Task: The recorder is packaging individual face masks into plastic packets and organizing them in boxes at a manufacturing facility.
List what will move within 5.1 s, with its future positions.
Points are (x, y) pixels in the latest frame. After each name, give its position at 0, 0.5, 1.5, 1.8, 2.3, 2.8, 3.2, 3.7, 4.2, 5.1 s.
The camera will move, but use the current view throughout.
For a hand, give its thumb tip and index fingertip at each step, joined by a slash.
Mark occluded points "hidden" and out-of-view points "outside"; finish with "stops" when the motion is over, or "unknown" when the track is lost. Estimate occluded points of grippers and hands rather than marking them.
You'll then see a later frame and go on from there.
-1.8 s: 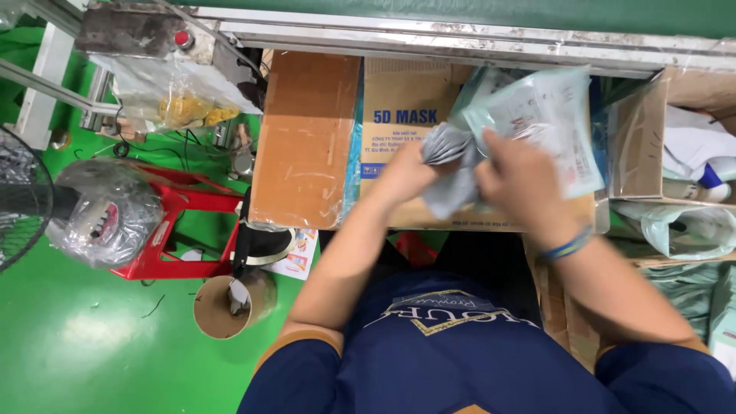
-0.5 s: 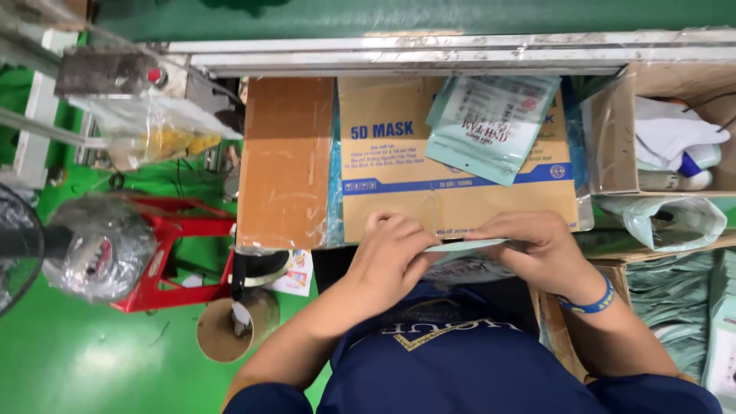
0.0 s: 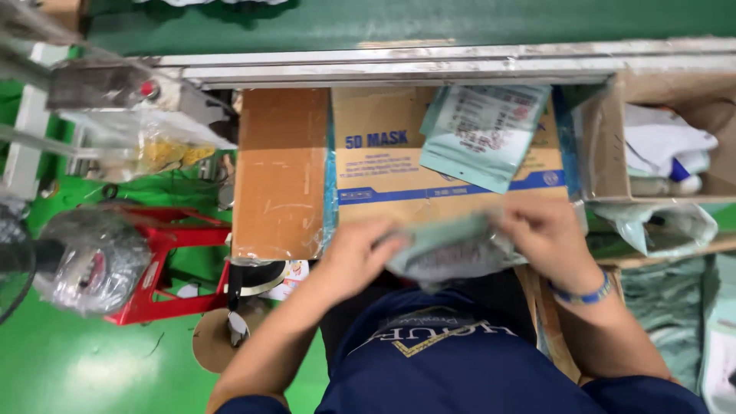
mint-green printed mask packet: (449, 250) (354, 149) stops
mint-green printed mask packet: (483, 135) (483, 135) (483, 135) (483, 135) (483, 135) (483, 135) (483, 135) (495, 121) (491, 194) (455, 283)
stack of gray face masks: (449, 260) (356, 161) stops
stack of gray face masks: hidden outside (501, 152) (451, 180) (445, 220) (477, 225) (454, 240) (470, 227) (433, 193) (473, 287)
left hand: (399, 241)/(402, 234) (298, 36)/outside (434, 189)/(430, 154) (430, 229)/(418, 131) (433, 223)/(430, 182) (439, 244)/(436, 191) (422, 234)/(440, 211) (466, 227)/(471, 206) (421, 202)/(428, 182) (464, 281)/(470, 262)
right hand: (497, 216)/(486, 207) (469, 169)/(462, 160) (496, 182)/(500, 171) (477, 208)/(483, 188) (456, 237)/(450, 194) (468, 231)/(455, 211) (486, 181)/(485, 174) (484, 154)/(485, 139) (485, 170)/(471, 159) (447, 260)/(443, 218)

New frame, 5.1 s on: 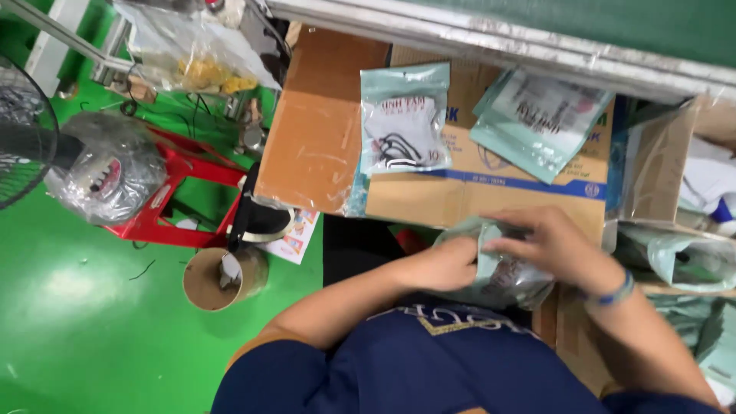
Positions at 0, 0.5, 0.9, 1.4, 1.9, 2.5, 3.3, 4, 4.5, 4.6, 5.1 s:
mint-green printed mask packet: (404, 118) (404, 118) (453, 106) (525, 88) outside stops
mint-green printed mask packet: (500, 267) (494, 244) (411, 125) (562, 16) outside stops
mint-green printed mask packet: (543, 121) (543, 121) (543, 121) (543, 121) (543, 121) (543, 121) (543, 121) (543, 121) (543, 121) (543, 121) (532, 111)
stack of gray face masks: (403, 132) (403, 132) (452, 117) (526, 94) outside stops
stack of gray face masks: (509, 276) (496, 256) (412, 140) (559, 45) outside stops
stack of gray face masks: hidden hidden hidden hidden outside (464, 25) (442, 154) (442, 188) (481, 161) (469, 180) (489, 204)
left hand: (495, 270)/(504, 252) (463, 235)/(462, 224) (406, 114)/(381, 70) (424, 108)/(393, 49) outside (429, 25)/(420, 12) (439, 190)/(440, 152) (447, 190)/(443, 150) (450, 210)/(451, 134) (453, 214)/(455, 158) (473, 206)/(497, 152)
right hand: (490, 244)/(497, 200) (505, 233)/(505, 227) (442, 108)/(452, 94) (566, 53)/(575, 20) (590, 101)/(598, 77) (450, 147)/(492, 72) (444, 185)/(457, 149) (451, 193)/(452, 156) (465, 201)/(456, 189) (464, 200)/(459, 178) (517, 151)/(519, 141)

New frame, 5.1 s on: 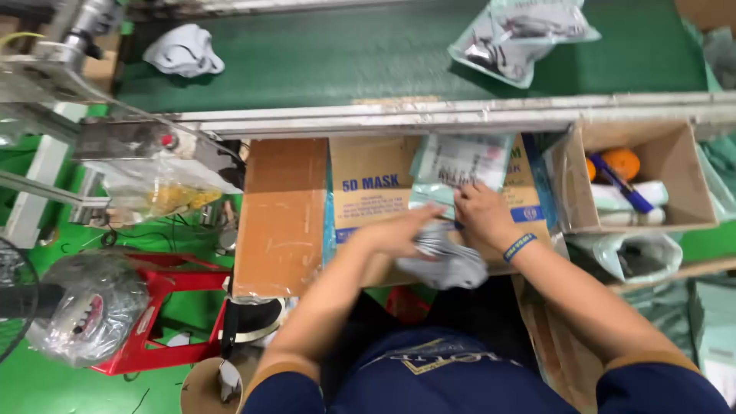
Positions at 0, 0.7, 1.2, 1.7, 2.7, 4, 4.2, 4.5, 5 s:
mint-green printed mask packet: (462, 170) (483, 219) (457, 193) (477, 310) (470, 295) (546, 71) stops
stack of gray face masks: (446, 258) (446, 229) (445, 203) (481, 316) (473, 305) (550, 92) (539, 78) stops
stack of gray face masks: hidden hidden hidden (171, 45) (171, 45) (171, 45) (171, 45) (248, 45) (355, 72)
left hand: (432, 263)/(443, 209) (420, 237)/(430, 214) (418, 219)/(421, 204) (466, 310)/(467, 297) (425, 286)/(423, 275) (364, 181)/(352, 144) (296, 110)/(268, 44) (278, 74)/(278, 48) (385, 107)/(355, 80)
right hand: (460, 205)/(459, 197) (477, 205)/(464, 201) (422, 235)/(418, 202) (461, 300)/(456, 278) (490, 277)/(480, 263) (570, 148)/(565, 136) (555, 112)/(556, 100) (511, 139)/(506, 137) (372, 175)/(388, 109)

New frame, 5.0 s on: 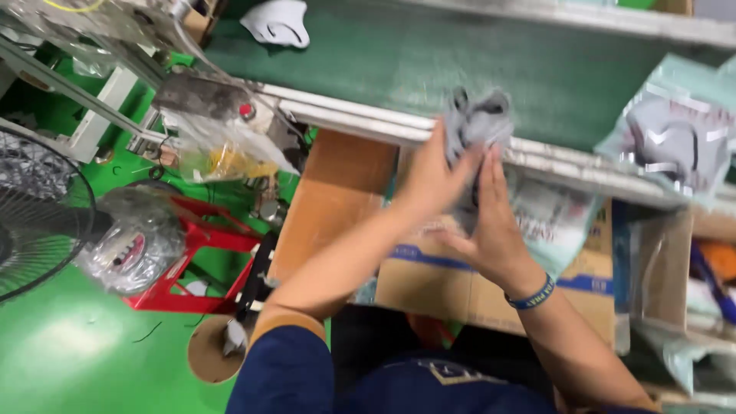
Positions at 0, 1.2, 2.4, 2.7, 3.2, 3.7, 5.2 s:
mint-green printed mask packet: (550, 224) (550, 224) (555, 239) (535, 270) (510, 260) (518, 396) outside
stack of gray face masks: (477, 138) (450, 279) (501, 329) (470, 291) (495, 293) outside outside
left hand: (478, 153)/(448, 114) (431, 284)/(430, 250) (488, 306)/(504, 268) (449, 267)/(457, 249) (468, 287)/(484, 271) (485, 391)/(494, 383) (402, 352)/(400, 346)
right hand: (449, 224)/(486, 162) (453, 299)/(461, 261) (518, 234)/(509, 228) (522, 265)/(512, 252) (469, 311)/(471, 274) (505, 369)/(501, 354) outside/(522, 397)

